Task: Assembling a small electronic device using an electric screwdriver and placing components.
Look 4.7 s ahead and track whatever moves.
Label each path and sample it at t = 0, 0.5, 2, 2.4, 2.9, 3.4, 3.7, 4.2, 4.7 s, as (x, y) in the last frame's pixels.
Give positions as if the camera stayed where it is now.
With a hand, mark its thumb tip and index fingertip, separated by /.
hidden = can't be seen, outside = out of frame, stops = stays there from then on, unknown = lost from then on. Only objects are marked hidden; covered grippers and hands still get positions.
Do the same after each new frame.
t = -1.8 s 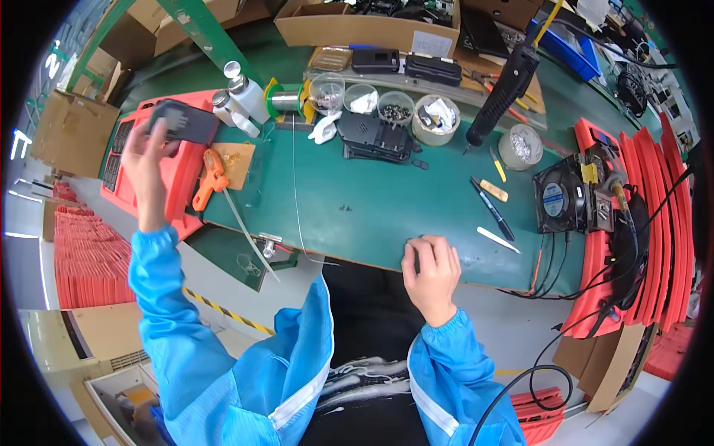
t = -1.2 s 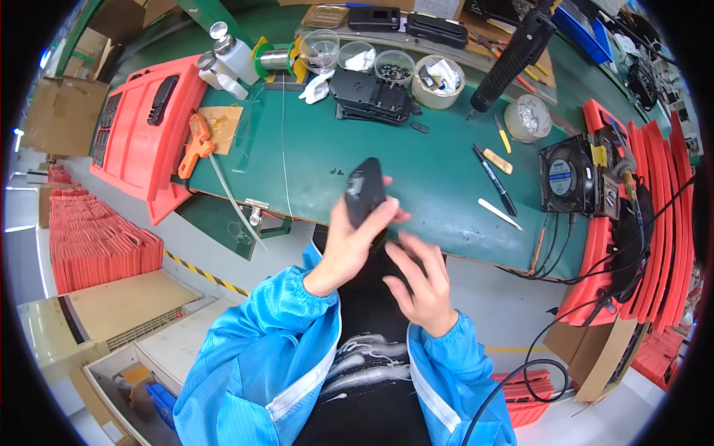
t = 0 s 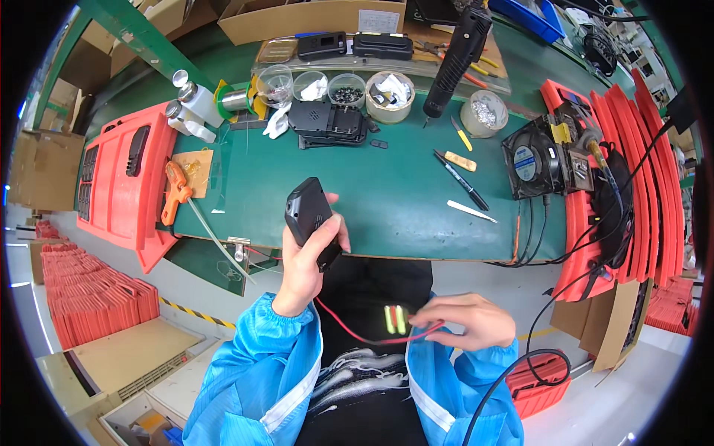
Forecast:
black handheld device with screen: (312, 221) (332, 218) (340, 229) (373, 224) (393, 222) (395, 231) (395, 231) (393, 226) (374, 231)
green battery pack with red wire: (395, 320) (368, 244) hidden hidden hidden hidden hidden hidden hidden
left hand: (336, 218)/(336, 196) (353, 220)/(360, 200) (367, 242)/(349, 194) (372, 235)/(366, 194) (376, 246)/(374, 196) (371, 236)/(385, 216) (371, 237)/(386, 218) (370, 231)/(384, 216) (369, 216)/(384, 211)
right hand: (433, 332)/(418, 318) (369, 273)/(372, 253) (359, 273)/(359, 250) (369, 254)/(377, 228) (396, 241)/(384, 225) (397, 247)/(384, 231) (398, 249)/(385, 232) (394, 249)/(385, 224) (378, 254)/(375, 227)

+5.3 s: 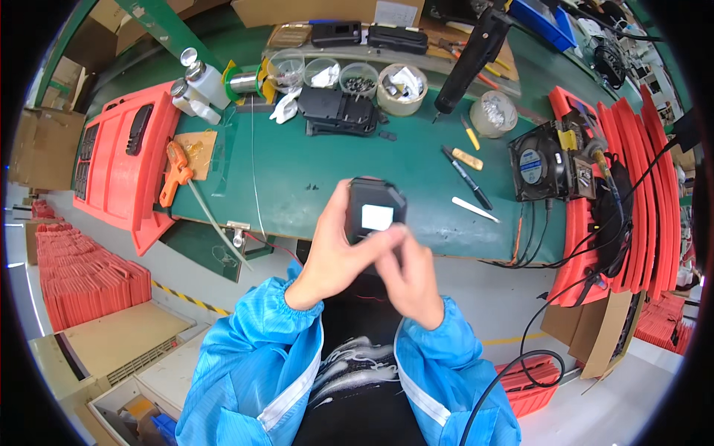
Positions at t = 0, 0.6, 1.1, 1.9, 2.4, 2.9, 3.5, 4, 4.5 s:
black handheld device with screen: (376, 214) (374, 243) (385, 218) (396, 217) stops
black electric screwdriver: (473, 60) (473, 60) (473, 60) (472, 68) (528, 147) (519, 199) (498, 189) (498, 191) (505, 221)
left hand: (386, 218)/(378, 200) (402, 272)/(393, 227) (397, 248)/(382, 188) (387, 239)/(385, 197) (387, 242)/(387, 200) unknown
right hand: (374, 248)/(378, 220) (375, 280)/(383, 258) (445, 277)/(452, 269) (443, 74)/(480, 62) (557, 142)/(516, 123) (499, 186)/(515, 162) (461, 176)/(485, 156) (457, 169)/(484, 159) (489, 206)/(511, 177)

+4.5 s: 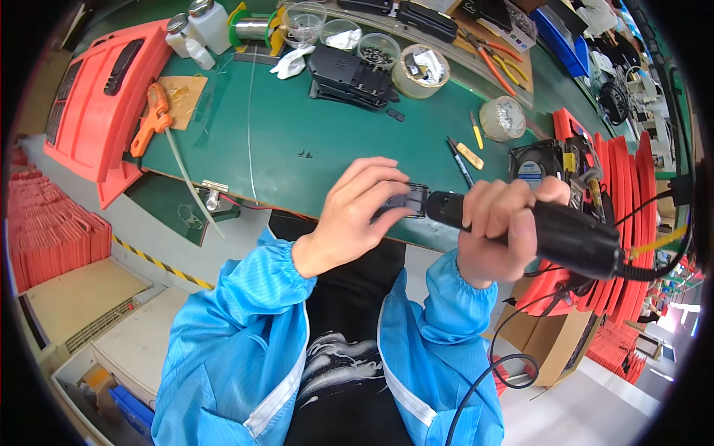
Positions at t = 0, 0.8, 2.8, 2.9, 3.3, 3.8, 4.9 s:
black electric screwdriver: (530, 229) (514, 221) (513, 224) (513, 225) (518, 239) (495, 187) (495, 194)
left hand: (400, 215)/(401, 191) (373, 220)/(384, 176) (377, 222)/(388, 180) (377, 223)/(388, 181) (397, 222)/(400, 199) (344, 180)/(345, 154) (381, 204)/(377, 177)
right hand: (519, 211)/(541, 187) (485, 198)/(513, 185) (479, 199)/(512, 185) (480, 200)/(513, 186) (496, 222)/(533, 197) (452, 160)/(495, 144) (456, 163)/(505, 145)

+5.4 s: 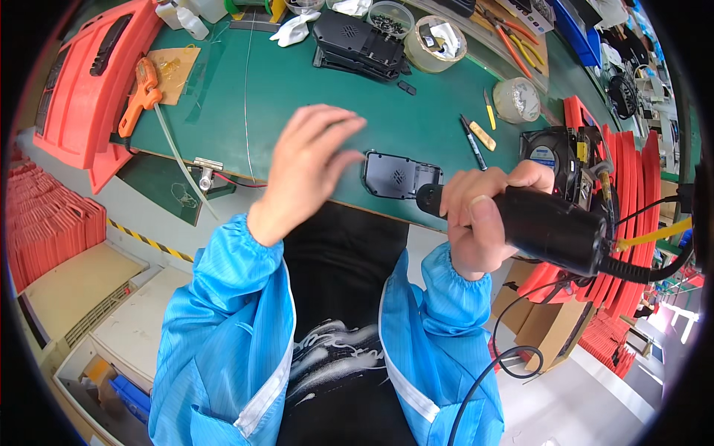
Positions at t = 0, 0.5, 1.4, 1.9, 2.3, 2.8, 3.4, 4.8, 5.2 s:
black electric screwdriver: (522, 221) (503, 228) (526, 212) (495, 148) (486, 145) (517, 178) (496, 203) (524, 112) (527, 48)
left hand: (347, 150)/(351, 119) (387, 203)/(408, 157) (360, 172)/(355, 164) (372, 210)/(385, 175) (373, 212)/(385, 173) (371, 178)/(364, 160) (370, 192)/(385, 147) (327, 138)/(329, 126) (357, 164)/(366, 146)
right hand: (483, 200)/(519, 170) (445, 195)/(491, 182) (483, 184)/(533, 157) (430, 116)/(471, 101) (409, 111)/(454, 100) (452, 139)/(522, 121) (430, 179)/(477, 151) (496, 76)/(534, 83) (489, 83)/(554, 54)

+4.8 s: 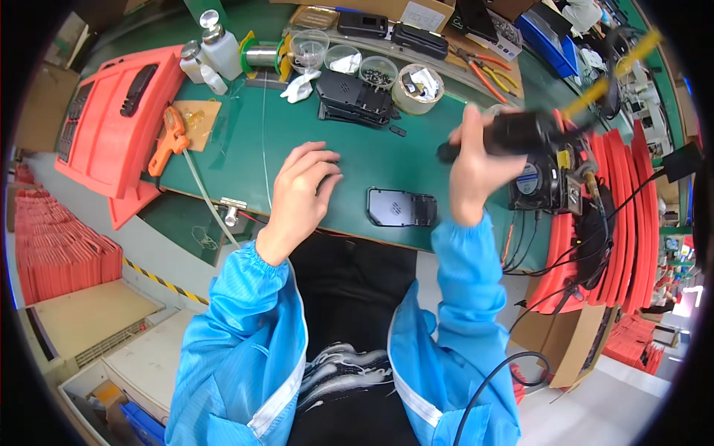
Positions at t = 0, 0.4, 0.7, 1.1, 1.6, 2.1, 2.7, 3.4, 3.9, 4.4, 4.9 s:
black handheld device with screen: (402, 209) (402, 209) (402, 209) (400, 207) (406, 211) (402, 216) (391, 187) (386, 195) (409, 185) (399, 197) (399, 197)
black electric screwdriver: (502, 136) (492, 77) (467, 113) stops
left hand: (335, 180)/(336, 169) (362, 200)/(368, 184) (374, 209)/(379, 190) (381, 235)/(391, 186) (378, 232)/(393, 179) (395, 233)/(393, 169) (409, 218)/(385, 165) (407, 228)/(385, 176) (394, 215)/(384, 182) (244, 261)/(326, 213) (204, 394)/(286, 316)
right hand: (465, 109)/(499, 108) (454, 116)/(500, 79) (287, 355)/(276, 325) (326, 366)/(357, 344) (366, 350)/(391, 343) (420, 234)/(439, 214) (404, 234)/(414, 211) (412, 234)/(411, 219) (439, 192)/(430, 188) (308, 210)/(354, 198) (277, 230)/(296, 166)

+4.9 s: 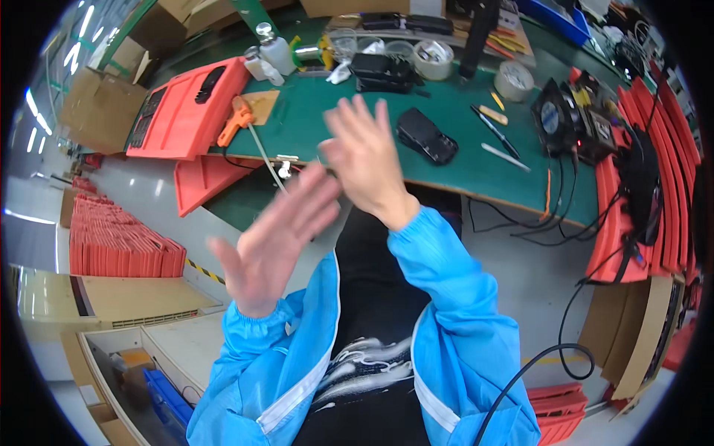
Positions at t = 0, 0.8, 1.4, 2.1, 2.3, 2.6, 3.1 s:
left hand: (205, 238)/(300, 175) (215, 240)/(237, 182) (237, 226)/(264, 193) (213, 217)/(240, 190) (220, 225)/(244, 201) (227, 227)/(253, 200) (233, 226)/(251, 203)
right hand: (314, 151)/(331, 109) (453, 252)/(449, 258) (495, 238)/(498, 240) (423, 223)/(421, 222) (426, 238)/(425, 239) (368, 265)/(382, 238) (418, 211)/(422, 197)

